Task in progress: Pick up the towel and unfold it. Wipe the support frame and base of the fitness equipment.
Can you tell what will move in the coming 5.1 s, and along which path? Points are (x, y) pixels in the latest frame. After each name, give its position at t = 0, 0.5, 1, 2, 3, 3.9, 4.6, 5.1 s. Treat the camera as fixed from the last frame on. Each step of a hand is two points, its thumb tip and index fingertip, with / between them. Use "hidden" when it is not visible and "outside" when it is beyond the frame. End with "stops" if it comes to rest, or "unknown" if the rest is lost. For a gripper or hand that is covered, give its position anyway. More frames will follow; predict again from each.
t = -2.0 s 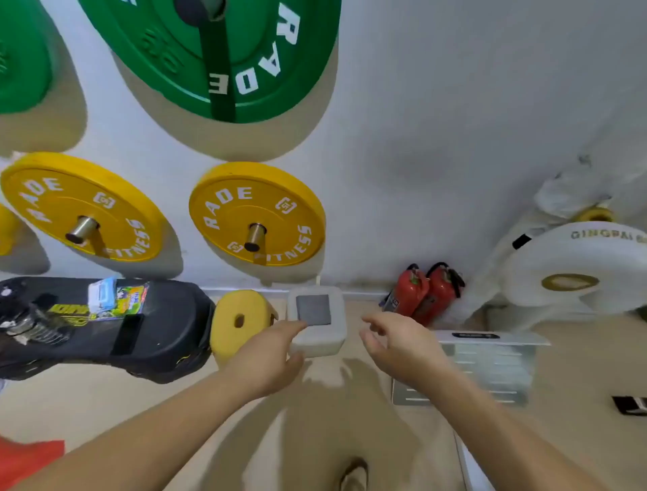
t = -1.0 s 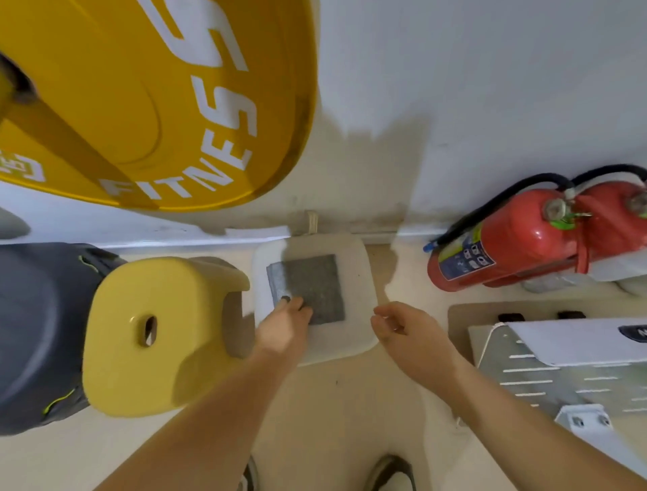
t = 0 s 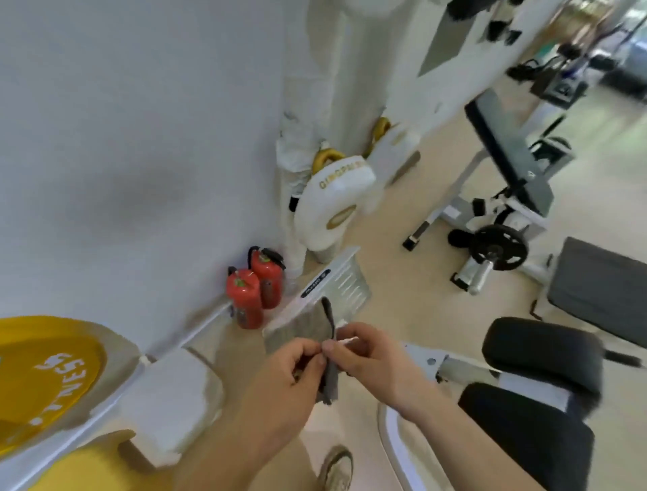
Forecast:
gray towel: (328, 352) outside outside outside outside (619, 118) (577, 130) (563, 148)
left hand: (321, 356)/(337, 362) outside outside outside outside (616, 104)/(615, 108) (580, 125)/(573, 126) (576, 140)/(563, 146)
right hand: (323, 342)/(331, 348) outside outside outside outside (635, 91)/(629, 95) (576, 110)/(569, 114) (560, 113)/(562, 116)

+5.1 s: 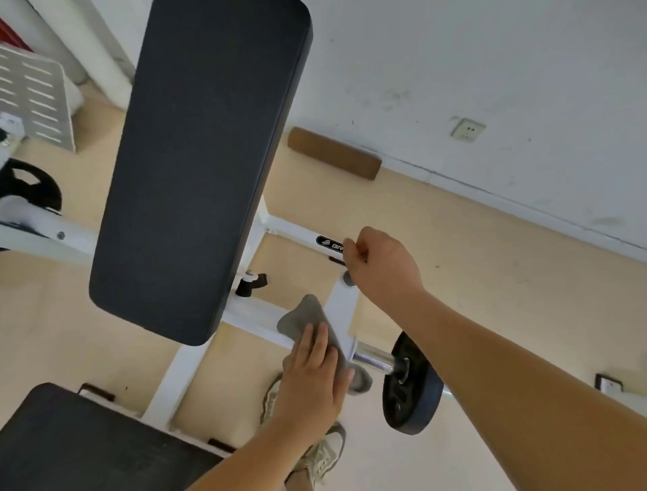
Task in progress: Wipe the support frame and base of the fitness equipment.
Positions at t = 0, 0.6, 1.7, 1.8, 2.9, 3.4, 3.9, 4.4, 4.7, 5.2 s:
gray towel: (315, 336) (303, 345) (351, 323) (341, 353) (347, 304) (348, 303) (295, 364) (249, 312) (263, 312) (269, 320)
left hand: (347, 366)/(334, 342) (339, 361)/(314, 328) (333, 303)/(328, 304) (326, 343)/(313, 327) (360, 304)/(333, 279) (353, 299)/(337, 277) (290, 369)/(288, 340) (280, 330)/(271, 301) (288, 325)/(285, 305) (277, 321)/(282, 301)
right hand: (353, 240)/(361, 259) (339, 245)/(344, 254) (337, 245)/(348, 254) (338, 246)/(348, 255) (335, 241)/(348, 254) (333, 242)/(347, 253) (318, 273)/(323, 255) (302, 312)/(313, 288) stops

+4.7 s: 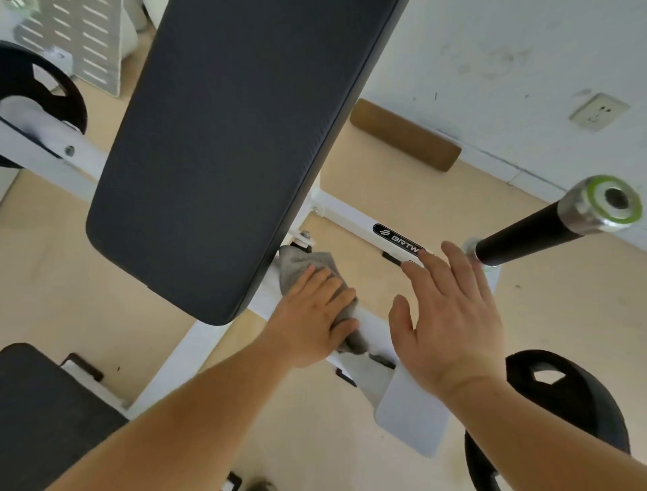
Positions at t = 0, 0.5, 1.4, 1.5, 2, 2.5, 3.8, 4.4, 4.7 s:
gray towel: (315, 294) (323, 307) (350, 306) (355, 304) (360, 304) (321, 286) (330, 335) (330, 300) (332, 298)
left hand: (353, 319)/(347, 290) (337, 309)/(344, 284) (348, 290)/(336, 292) (363, 288)/(347, 298) (361, 279)/(347, 292) (362, 309)/(341, 302) (318, 312)/(289, 298) (316, 282)/(274, 299) (320, 275)/(276, 302)
right hand: (403, 295)/(414, 268) (406, 294)/(414, 270) (406, 294)/(413, 270) (407, 295)/(413, 270) (408, 295)/(413, 272) (407, 296)/(414, 272) (407, 301)/(411, 285) stops

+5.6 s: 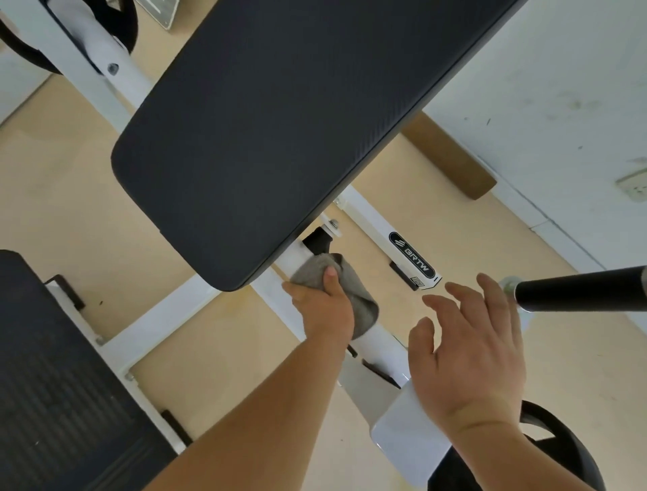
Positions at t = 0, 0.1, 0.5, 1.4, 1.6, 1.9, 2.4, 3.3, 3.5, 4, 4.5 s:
gray towel: (339, 290) (363, 317) (362, 319) (361, 324) (338, 319) (388, 423) (508, 437) outside (550, 464) (417, 368) (400, 354)
left hand: (332, 267)/(292, 280) (352, 295)/(300, 299) (361, 297)/(296, 291) (341, 306)/(318, 300) (323, 309)/(326, 312) (399, 397)/(429, 423) outside/(534, 414) (504, 420)/(513, 373) (487, 418)/(465, 353) (463, 409)/(466, 347) (465, 410)/(476, 352)
right hand: (432, 321)/(433, 306) (433, 321)/(434, 306) (432, 320)/(433, 305) (432, 318)/(434, 296) (432, 318)/(436, 295) (447, 309)/(450, 283) (615, 477)/(573, 459) outside/(600, 489) (576, 472)/(562, 434) (417, 368)/(420, 332) (411, 351)/(405, 316)

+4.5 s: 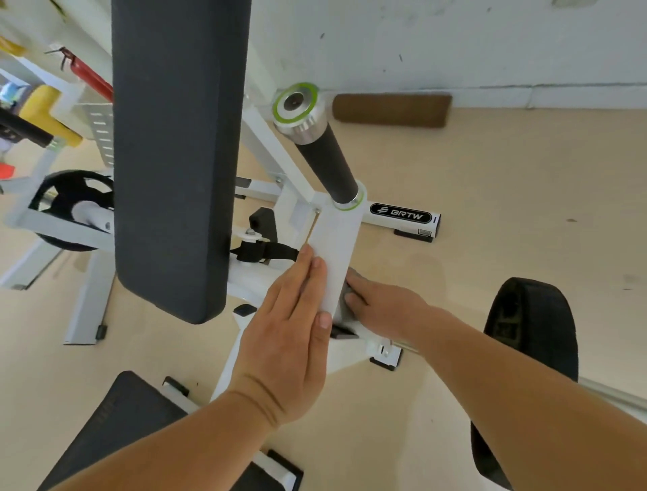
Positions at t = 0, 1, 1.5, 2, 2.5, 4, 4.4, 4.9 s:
gray towel: (347, 301) (359, 301) (384, 306) (387, 317) (362, 311) (370, 324) (376, 342) (384, 340)
right hand: (349, 293)/(339, 267) (367, 305)/(361, 299) (360, 342)/(360, 313) (358, 345)/(362, 309) (375, 297)/(378, 292) (367, 314)/(365, 301) (355, 317)/(357, 307) (368, 297)/(363, 297)

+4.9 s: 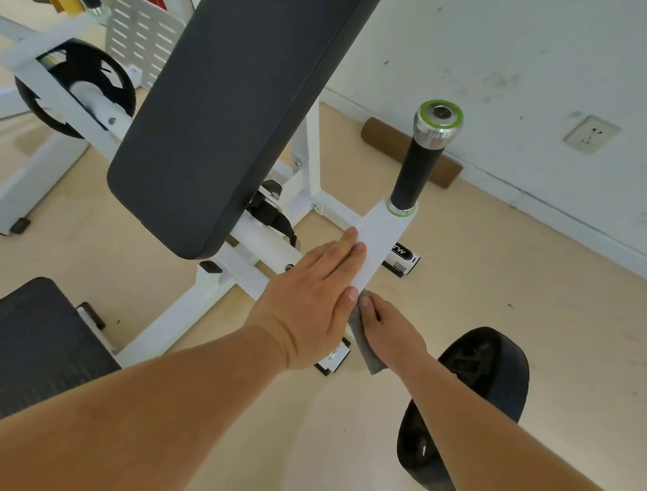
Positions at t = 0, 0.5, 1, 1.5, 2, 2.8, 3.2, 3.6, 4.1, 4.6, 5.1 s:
gray towel: (364, 339) (362, 329) (370, 340) (252, 393) (245, 304) (298, 274) (283, 272) (243, 243) (250, 257) (283, 266) (267, 245)
left hand: (352, 286)/(363, 243) (352, 286)/(361, 242) (352, 286)/(361, 243) (248, 331)/(255, 314) (235, 274)/(236, 292) (291, 292)/(306, 280) (261, 284)/(265, 252) (251, 247)/(237, 230) (274, 275)/(257, 246) (299, 303)/(318, 292) (286, 250)/(285, 259)
right hand: (367, 297)/(357, 296) (364, 290)/(355, 297) (386, 313)/(374, 343) (287, 348)/(252, 366) (235, 271)/(242, 263) (295, 265)/(302, 249) (294, 260)/(311, 285) (281, 256)/(299, 274) (295, 254)/(306, 255) (295, 261)/(306, 264) (294, 258)/(311, 254)

